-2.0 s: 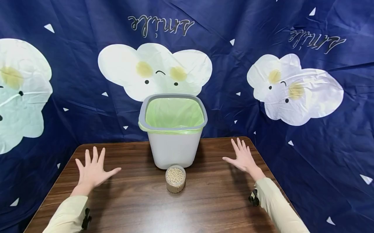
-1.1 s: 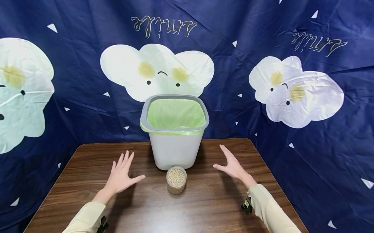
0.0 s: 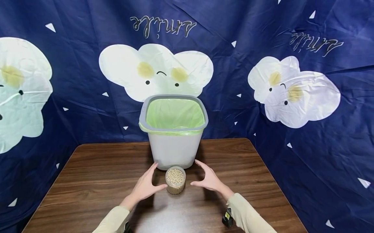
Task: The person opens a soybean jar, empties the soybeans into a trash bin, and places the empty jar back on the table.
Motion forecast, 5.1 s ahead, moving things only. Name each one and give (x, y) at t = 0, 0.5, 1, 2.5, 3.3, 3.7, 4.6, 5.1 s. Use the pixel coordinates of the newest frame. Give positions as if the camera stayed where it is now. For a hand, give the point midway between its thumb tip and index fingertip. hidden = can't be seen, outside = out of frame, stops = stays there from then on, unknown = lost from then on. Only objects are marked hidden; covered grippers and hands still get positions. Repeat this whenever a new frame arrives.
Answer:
clear plastic soybean jar: (175, 182) (175, 182) (175, 180) (176, 174) (177, 165) (178, 166) stops
round clear plastic lid: (175, 176) (175, 176) (175, 176) (175, 169) (174, 160) (175, 161) (176, 163) (175, 164)
left hand: (156, 174) (163, 177) (166, 178) (165, 172) (163, 163) (164, 164) stops
right hand: (188, 172) (182, 179) (175, 182) (174, 173) (173, 163) (174, 165) stops

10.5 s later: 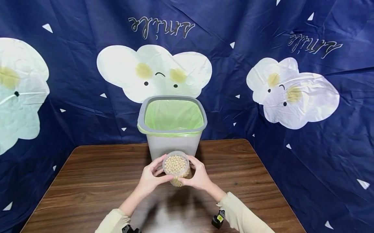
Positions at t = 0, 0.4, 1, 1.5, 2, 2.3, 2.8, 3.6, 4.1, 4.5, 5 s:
clear plastic soybean jar: (178, 170) (176, 175) (177, 173) (178, 176) (177, 174) (178, 172) (178, 171) (182, 170) (184, 172) stops
round clear plastic lid: (176, 164) (175, 169) (176, 166) (175, 170) (175, 168) (176, 166) (174, 162) (151, 162) (137, 172) (132, 184) (131, 189)
left hand: (164, 166) (164, 169) (165, 169) (164, 171) (165, 170) (166, 168) (164, 164) (141, 166) (127, 174) (122, 184) (122, 191)
right hand: (175, 168) (174, 173) (175, 171) (174, 174) (174, 172) (174, 170) (174, 170) (178, 169) (181, 171) stops

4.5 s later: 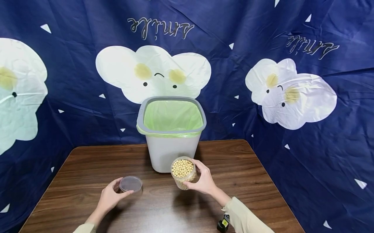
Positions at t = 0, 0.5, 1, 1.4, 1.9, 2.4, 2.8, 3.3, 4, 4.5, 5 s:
clear plastic soybean jar: (184, 173) (185, 172) (186, 172) (186, 171) (187, 170) (186, 170) (186, 171) (190, 168) (213, 146) (219, 127) (217, 112)
round clear plastic lid: (131, 184) (131, 190) stops
left hand: (121, 184) (121, 192) (121, 195) (121, 194) (118, 169) (124, 132) (134, 124) (138, 123) stops
right hand: (181, 172) (182, 171) (183, 171) (184, 171) (185, 170) (183, 170) (183, 170) (187, 167) (212, 146) (217, 126) (214, 112)

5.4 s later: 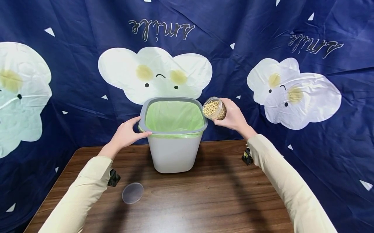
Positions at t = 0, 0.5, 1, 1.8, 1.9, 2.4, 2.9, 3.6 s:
clear plastic soybean jar: (215, 109) (212, 109) (212, 109) (210, 109) (210, 109) (209, 108) (208, 107) (206, 107)
right hand: (211, 110) (209, 110) (209, 108) (207, 109) (206, 108) (205, 108) (204, 107) (202, 107)

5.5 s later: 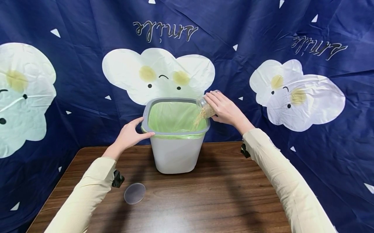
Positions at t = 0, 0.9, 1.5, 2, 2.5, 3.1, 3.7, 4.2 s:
clear plastic soybean jar: (209, 104) (207, 105) (206, 106) (205, 106) (208, 102) (206, 107) (211, 107) (219, 110)
right hand: (204, 106) (204, 105) (200, 107) (201, 107) (202, 105) (200, 108) (207, 108) (216, 111)

